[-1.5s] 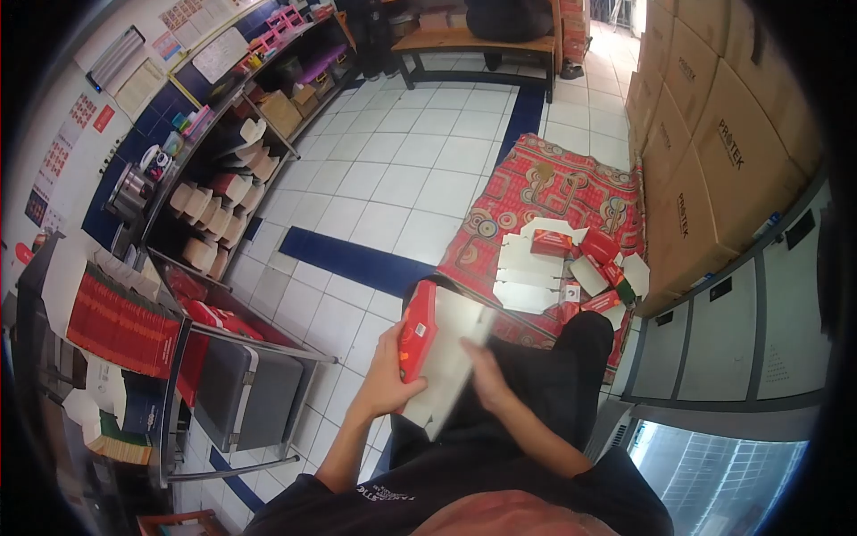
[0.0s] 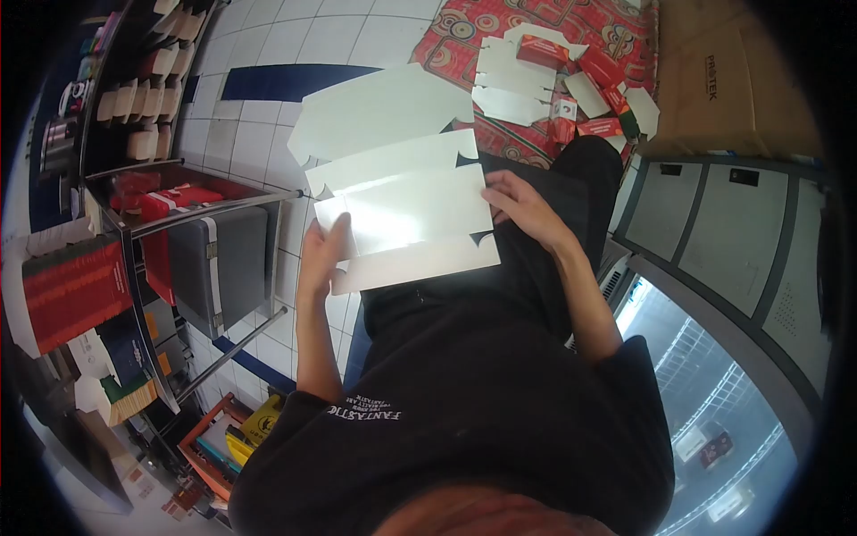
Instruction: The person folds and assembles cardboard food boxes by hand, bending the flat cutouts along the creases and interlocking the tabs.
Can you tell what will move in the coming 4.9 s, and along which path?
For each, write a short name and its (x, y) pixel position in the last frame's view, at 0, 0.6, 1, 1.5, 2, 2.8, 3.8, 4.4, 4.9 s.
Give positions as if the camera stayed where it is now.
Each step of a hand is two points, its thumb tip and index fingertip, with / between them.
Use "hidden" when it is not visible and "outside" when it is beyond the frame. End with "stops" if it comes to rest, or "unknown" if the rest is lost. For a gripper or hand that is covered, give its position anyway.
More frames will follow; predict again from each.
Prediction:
stack of flat cardboard box cutouts: (395, 188) (393, 154) (379, 149) (384, 148) (381, 166) (388, 152) (396, 144) stops
left hand: (339, 213)/(337, 211) (343, 185)/(333, 177) (341, 187)/(316, 180) (347, 190)/(324, 179) (350, 228)/(342, 228) (360, 227)/(351, 220) (350, 204)/(329, 208) stops
right hand: (483, 198)/(479, 179) (453, 162)/(467, 158) (440, 160)/(446, 160) (442, 163)/(454, 161) (443, 177)/(457, 179) (414, 191)/(403, 152) (381, 229)/(359, 215) (390, 227)/(356, 216) (389, 227)/(351, 217)

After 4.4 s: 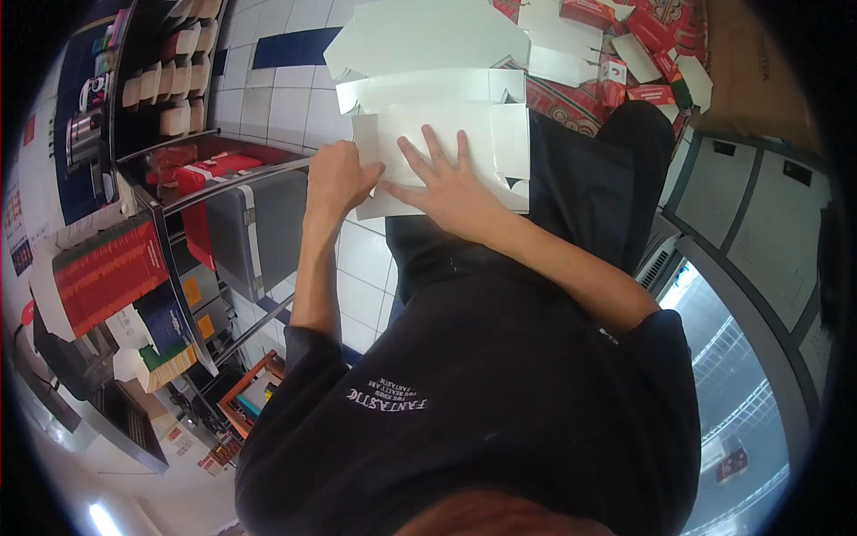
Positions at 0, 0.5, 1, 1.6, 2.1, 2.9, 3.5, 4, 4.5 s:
stack of flat cardboard box cutouts: (433, 107) (434, 106) (432, 105) (435, 106) (443, 104) (452, 128) (443, 123) (418, 142) (423, 143)
left hand: (377, 167)/(353, 168) (377, 168)/(356, 171) (383, 171)/(371, 163) (378, 152)/(370, 161) (407, 157)/(386, 146) (384, 162)/(382, 137) (393, 166)/(394, 150) (356, 153)/(352, 155) (359, 150)/(349, 157)
right hand: (424, 195)/(386, 184) (422, 194)/(382, 185) (412, 196)/(383, 186) (409, 196)/(388, 182) (415, 199)/(409, 177) (519, 155)/(511, 154) (505, 143)/(516, 134) (477, 106)/(480, 100) (471, 99)/(488, 92)

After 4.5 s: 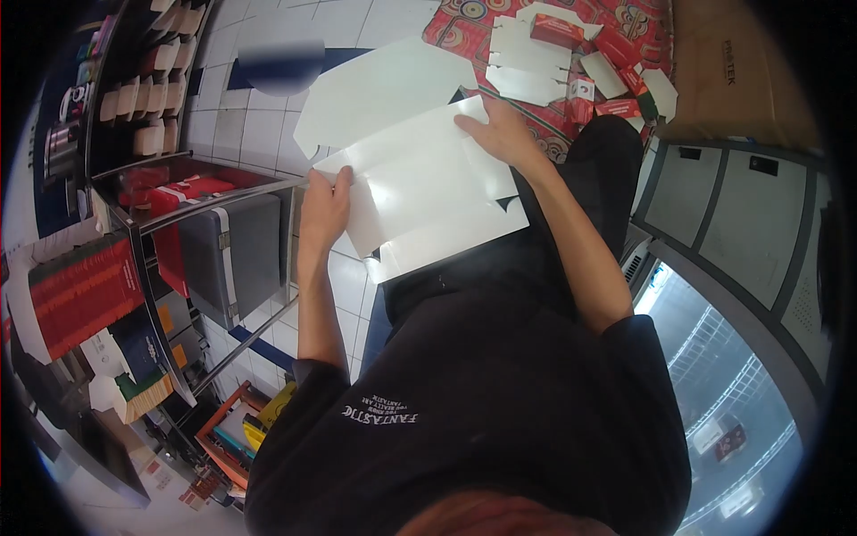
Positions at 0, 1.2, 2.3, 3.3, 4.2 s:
stack of flat cardboard box cutouts: (408, 161) (400, 143) (367, 103) (375, 103) (400, 194)
left hand: (346, 168)/(333, 176) (342, 151)/(332, 146) (338, 199)/(341, 201) (342, 192)/(332, 195) (490, 293)/(433, 307)
right hand: (455, 117)/(470, 112) (446, 130)/(460, 105) (439, 170)/(456, 170) (436, 189)/(451, 188) (496, 142)/(501, 123)

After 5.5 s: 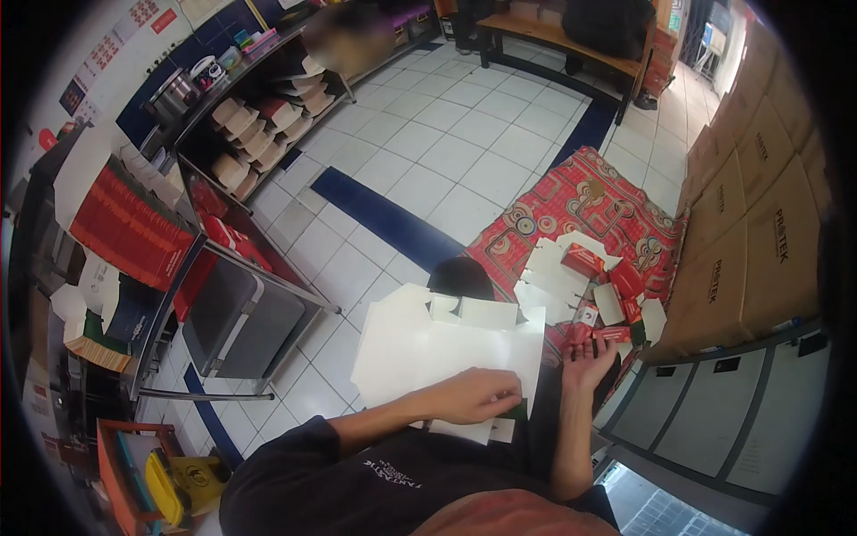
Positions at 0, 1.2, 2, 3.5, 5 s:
stack of flat cardboard box cutouts: (442, 359) (434, 384) stops
red and green cardboard food box: hidden (452, 316) (457, 316) (461, 292) (444, 325)
left hand: (515, 404)/(510, 400) (469, 348)/(473, 341) (474, 361)/(491, 357) (520, 336)/(523, 317) (509, 330)/(513, 317)
right hand: (607, 337)/(598, 328) (519, 379)/(520, 373) (494, 373)/(498, 364) (525, 348)/(529, 332) (527, 336)/(553, 312)

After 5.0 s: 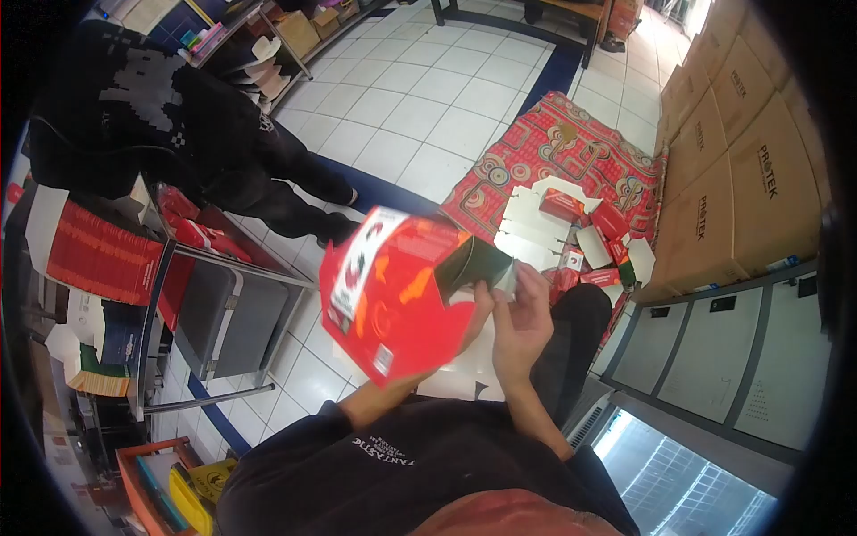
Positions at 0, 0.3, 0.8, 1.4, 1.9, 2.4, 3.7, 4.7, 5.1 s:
stack of flat cardboard box cutouts: (453, 378) (453, 378) (453, 378) (453, 378) (453, 378) (453, 378) (460, 321) (484, 302) (484, 302)
red and green cardboard food box: (408, 288) (402, 301) (413, 311) (478, 259) (492, 268) (475, 275) (603, 228) stops
left hand: (479, 285)/(482, 270) (470, 291)/(472, 271) (479, 307)/(481, 287) (474, 333)/(500, 310) (465, 307)/(479, 289) (477, 307)/(487, 293) (469, 398)/(479, 367) (460, 319)/(463, 317) (453, 335)/(470, 328)
right hand: (499, 289)/(524, 260) (497, 302)/(494, 272) (490, 308)/(491, 275) (529, 302)/(518, 281) (533, 301)/(531, 283) (497, 318)/(498, 291) (588, 264)/(611, 262) (514, 329)/(517, 321) (488, 347)/(493, 336)

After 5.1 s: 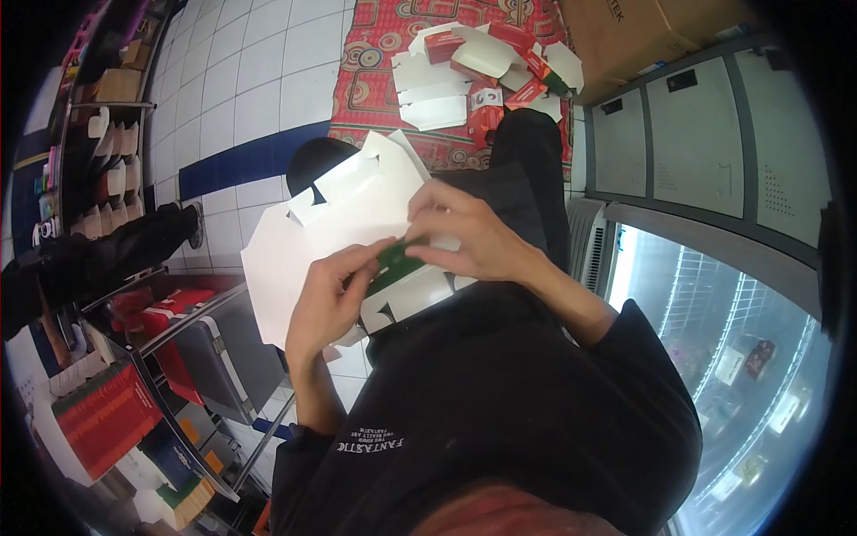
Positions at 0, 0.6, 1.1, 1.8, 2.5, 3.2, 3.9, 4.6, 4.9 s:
red and green cardboard food box: (362, 217) (359, 218) (271, 236) (283, 255) (279, 223) (293, 246) (301, 216) (299, 280) (301, 228)
left hand: (375, 267)/(390, 247) (394, 282)/(401, 251) (376, 295)/(338, 291) (372, 232)/(336, 217) (406, 262)/(355, 216) (331, 234)/(258, 209) (345, 211)/(322, 189) (370, 237)/(359, 208) (357, 273)/(355, 240)
right hand: (418, 259)/(415, 245) (413, 271)/(409, 242) (392, 304)/(367, 233) (398, 216)/(387, 195) (378, 239)/(370, 169) (373, 245)/(342, 212) (379, 222)/(371, 191) (379, 231)/(359, 204) (384, 240)/(367, 200)

